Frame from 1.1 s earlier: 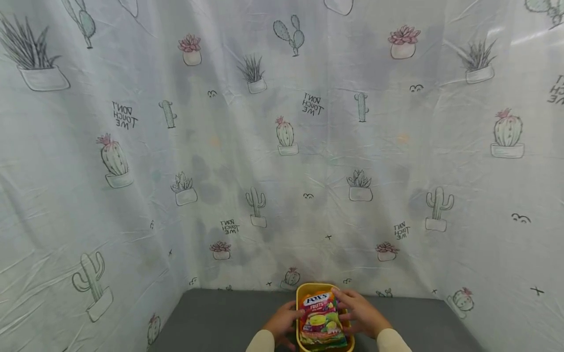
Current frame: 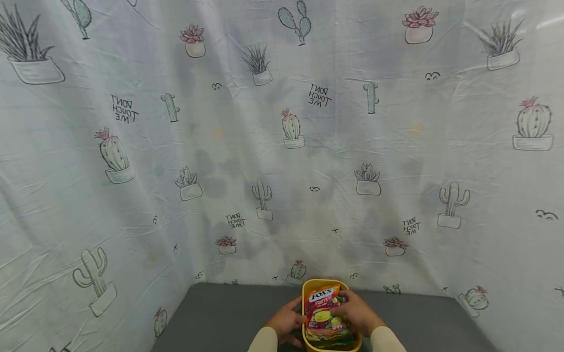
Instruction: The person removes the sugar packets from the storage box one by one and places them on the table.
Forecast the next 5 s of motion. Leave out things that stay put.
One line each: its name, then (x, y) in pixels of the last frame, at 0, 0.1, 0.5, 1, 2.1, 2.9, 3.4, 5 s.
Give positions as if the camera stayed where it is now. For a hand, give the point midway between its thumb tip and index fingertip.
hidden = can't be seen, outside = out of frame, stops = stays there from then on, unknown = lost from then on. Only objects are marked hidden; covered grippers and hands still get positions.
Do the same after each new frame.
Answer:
orange and pink Fox's candy packet: (326, 312) (326, 312) (326, 312) (327, 311) (335, 288) (349, 288) (368, 288) (391, 314)
right hand: (332, 306) (331, 307) (332, 310) (333, 308) (345, 287) (359, 287) (377, 285) (402, 314)

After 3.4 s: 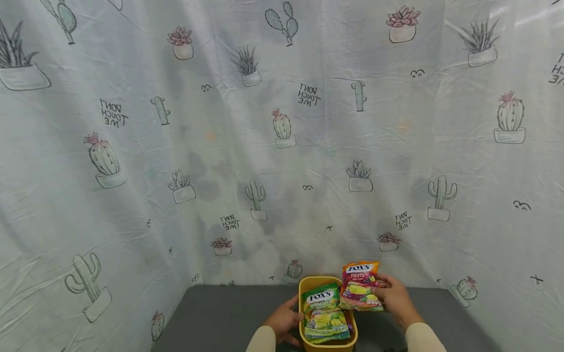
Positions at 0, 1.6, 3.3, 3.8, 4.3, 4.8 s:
orange and pink Fox's candy packet: (361, 286) (385, 307) stops
right hand: (372, 283) (397, 312) unknown

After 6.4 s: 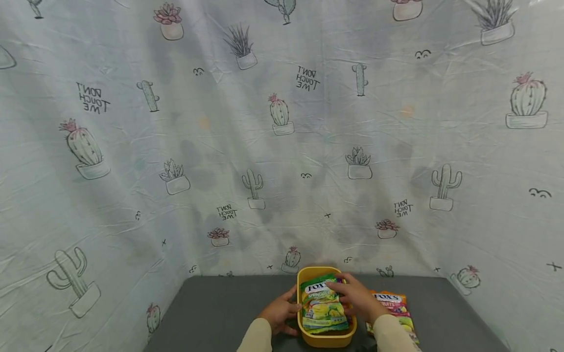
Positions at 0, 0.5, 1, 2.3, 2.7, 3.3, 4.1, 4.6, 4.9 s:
green Fox's candy packet: (323, 304) (322, 304) (320, 301) (319, 300) (323, 300) (329, 299) (336, 295) (346, 288) (352, 286)
right hand: (328, 280) (325, 279) (327, 290) (328, 294) (331, 292) (339, 289) (348, 286) (359, 280) (367, 279)

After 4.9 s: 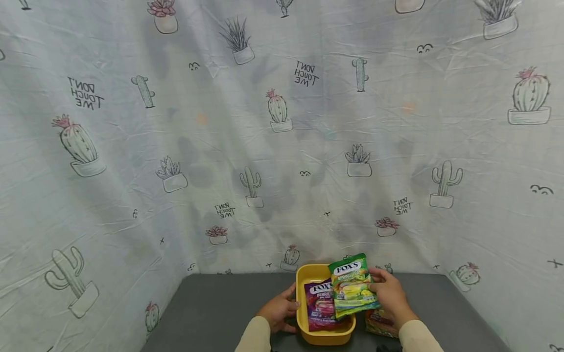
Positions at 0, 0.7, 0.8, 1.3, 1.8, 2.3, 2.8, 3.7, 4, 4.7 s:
green Fox's candy packet: (352, 286) (371, 288) (374, 289) (387, 292) (388, 302) (388, 307) stops
right hand: (368, 279) (388, 284) (391, 285) (405, 289) (406, 299) (407, 305) (410, 310) (411, 292) (404, 289) (378, 284)

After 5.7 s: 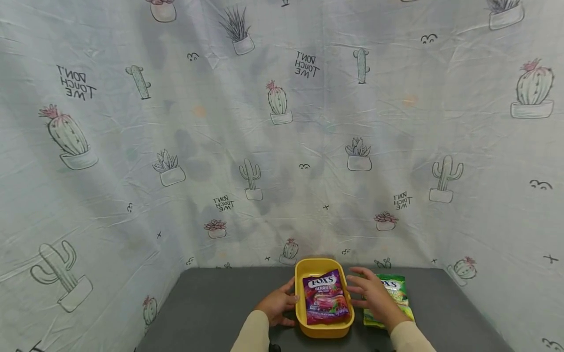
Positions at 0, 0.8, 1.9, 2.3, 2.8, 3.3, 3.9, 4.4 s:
right hand: (347, 273) (330, 273) (321, 285) (320, 286) stops

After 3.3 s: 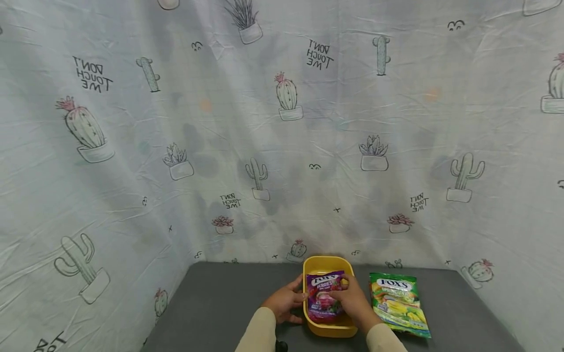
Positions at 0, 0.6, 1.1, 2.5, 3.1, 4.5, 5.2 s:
purple Fox's candy packet: (325, 295) (325, 294) (325, 294) (327, 292) (332, 289) (351, 282) (364, 275)
right hand: (334, 287) (332, 290) (333, 291) (335, 287) (341, 282) (361, 275) (375, 271)

